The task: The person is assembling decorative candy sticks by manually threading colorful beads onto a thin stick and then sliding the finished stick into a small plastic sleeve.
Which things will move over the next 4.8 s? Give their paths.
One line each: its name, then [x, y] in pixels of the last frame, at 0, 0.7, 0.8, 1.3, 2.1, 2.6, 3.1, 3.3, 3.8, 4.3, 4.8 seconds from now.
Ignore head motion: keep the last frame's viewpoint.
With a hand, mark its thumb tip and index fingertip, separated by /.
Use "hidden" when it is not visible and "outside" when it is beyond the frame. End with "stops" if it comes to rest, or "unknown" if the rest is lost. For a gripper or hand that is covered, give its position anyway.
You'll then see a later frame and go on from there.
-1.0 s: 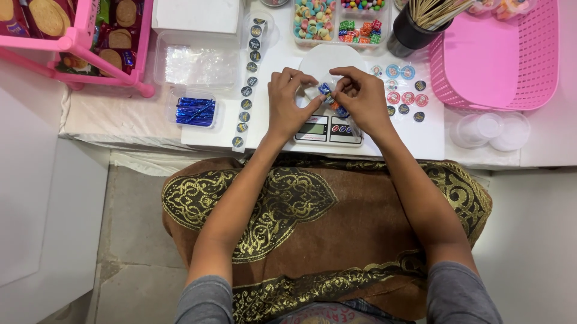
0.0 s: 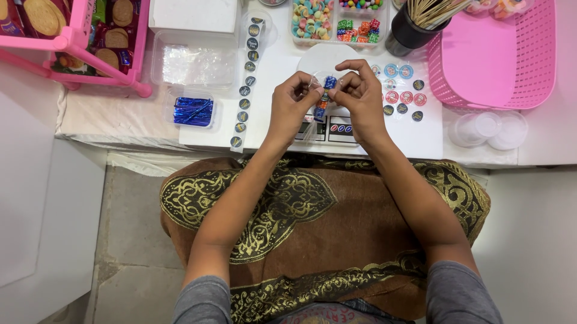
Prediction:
right hand: [329, 91]/[338, 69] [328, 96]/[340, 70] [328, 94]/[341, 70] [328, 96]/[339, 67] [331, 93]/[347, 64] [331, 87]/[336, 82] [329, 89]/[331, 89] [329, 88]/[331, 91] [330, 89]/[335, 94] stops

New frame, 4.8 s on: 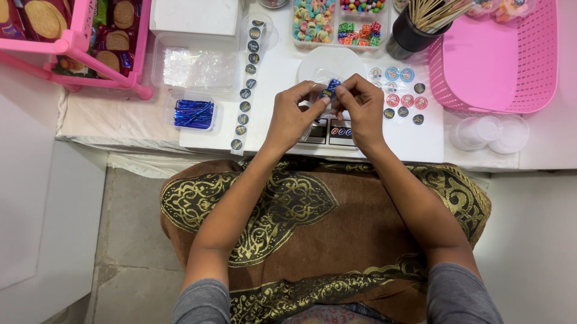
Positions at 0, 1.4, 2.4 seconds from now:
left hand: [328, 100]/[327, 91] [331, 107]/[329, 103] [332, 106]/[328, 101]

